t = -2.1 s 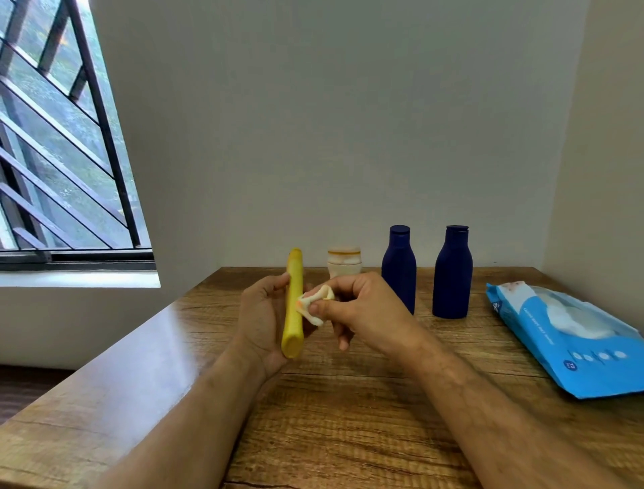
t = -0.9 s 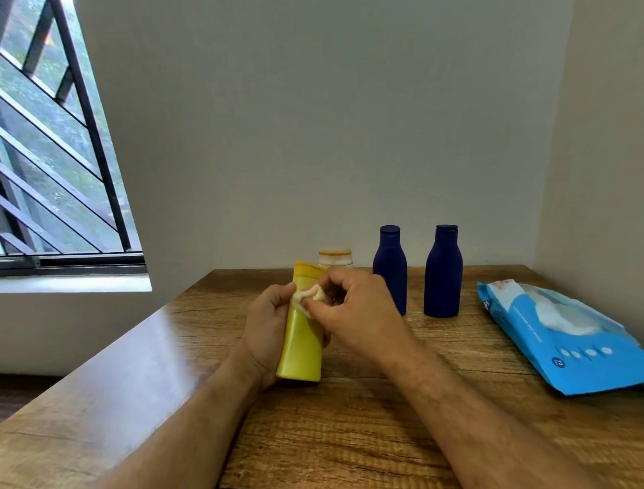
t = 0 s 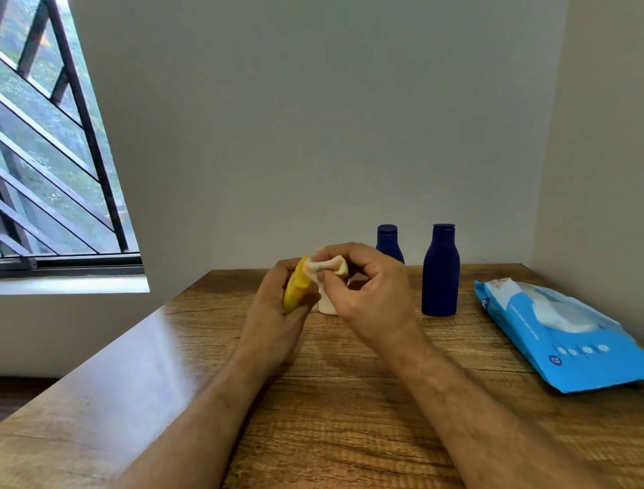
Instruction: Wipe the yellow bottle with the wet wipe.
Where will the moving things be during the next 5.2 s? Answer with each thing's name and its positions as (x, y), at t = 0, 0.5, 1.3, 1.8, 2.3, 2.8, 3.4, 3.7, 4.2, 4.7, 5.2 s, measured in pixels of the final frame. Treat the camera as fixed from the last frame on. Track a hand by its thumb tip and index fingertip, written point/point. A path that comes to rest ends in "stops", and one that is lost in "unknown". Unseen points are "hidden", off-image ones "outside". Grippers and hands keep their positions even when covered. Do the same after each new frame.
yellow bottle: (296, 287) (304, 292) (308, 294) (273, 301) (294, 306) (294, 289) (291, 288) (288, 285) (293, 288) (288, 290) (278, 282)
crumpled white wet wipe: (326, 267) (333, 263) (335, 266) (318, 278) (316, 292) (322, 278) (314, 288) (314, 285) (309, 300) (316, 282) (306, 294)
left hand: (318, 293)/(314, 267) (312, 301)/(319, 273) (322, 300)/(326, 277) (254, 282)/(255, 281) (296, 280)/(312, 283) (280, 264)/(308, 272) (284, 268)/(305, 272) (277, 266)/(298, 268) (279, 272)/(300, 273) (279, 273)/(299, 273) (266, 269)/(285, 264)
right hand: (315, 271)/(314, 256) (324, 263)/(322, 253) (326, 265)/(329, 264) (312, 279)/(309, 271) (304, 291)/(304, 283) (311, 278)/(310, 267) (303, 289)/(299, 275) (303, 286)/(298, 274) (297, 302)/(289, 289) (318, 282)/(308, 274) (312, 281)/(311, 278)

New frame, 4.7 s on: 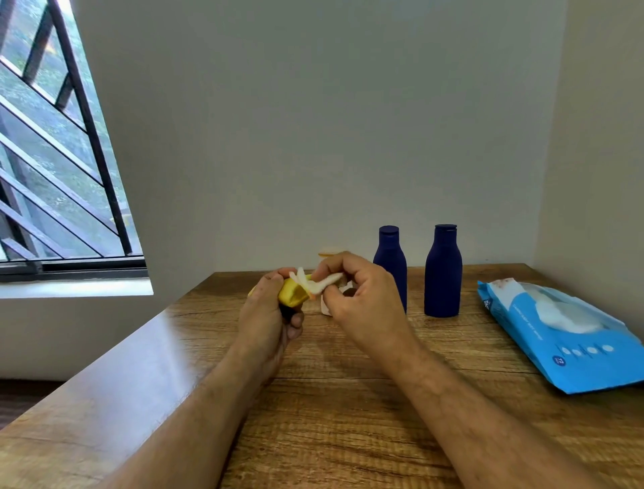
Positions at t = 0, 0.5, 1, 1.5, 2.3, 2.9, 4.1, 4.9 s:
yellow bottle: (290, 292) (280, 285) (281, 283) (294, 287) (284, 289) (296, 298) (303, 298) (280, 283)
crumpled white wet wipe: (318, 284) (308, 296) (316, 298) (323, 291) (312, 296) (313, 303) (326, 286) (324, 283)
left hand: (281, 275)/(301, 275) (268, 271)/(287, 266) (279, 265)/(296, 263) (283, 269)/(296, 267) (279, 278)/(287, 271) (301, 280)/(327, 282) (318, 308)/(321, 291) (295, 298)/(286, 270)
right hand: (320, 284)/(310, 276) (314, 283)/(313, 280) (313, 281)/(310, 269) (321, 275)/(314, 268) (311, 280)/(303, 274) (307, 287)/(304, 269) (331, 271)/(328, 261) (330, 270)/(323, 262)

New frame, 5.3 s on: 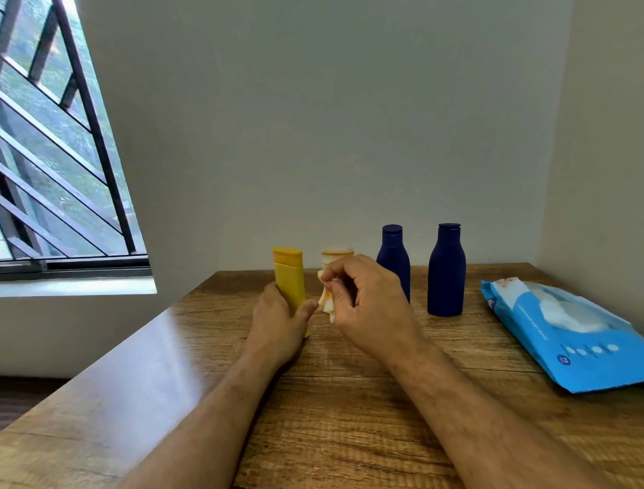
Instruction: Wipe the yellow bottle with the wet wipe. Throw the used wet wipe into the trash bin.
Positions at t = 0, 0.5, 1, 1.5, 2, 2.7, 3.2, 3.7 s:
yellow bottle: (291, 288) (283, 278) (285, 276) (286, 276) (285, 277) (285, 277) hidden hidden
crumpled white wet wipe: (326, 299) (330, 300) (332, 301) (332, 302) (332, 303) (93, 339) outside outside
left hand: (312, 300)/(282, 286) (312, 298)/(273, 292) (315, 296)/(271, 292) (317, 307)/(271, 291) (318, 315)/(263, 290) outside outside outside
right hand: (329, 282)/(323, 274) (330, 286)/(325, 276) (330, 286)/(327, 276) (331, 287)/(328, 279) (331, 290)/(328, 280) (103, 348)/(96, 341) outside outside

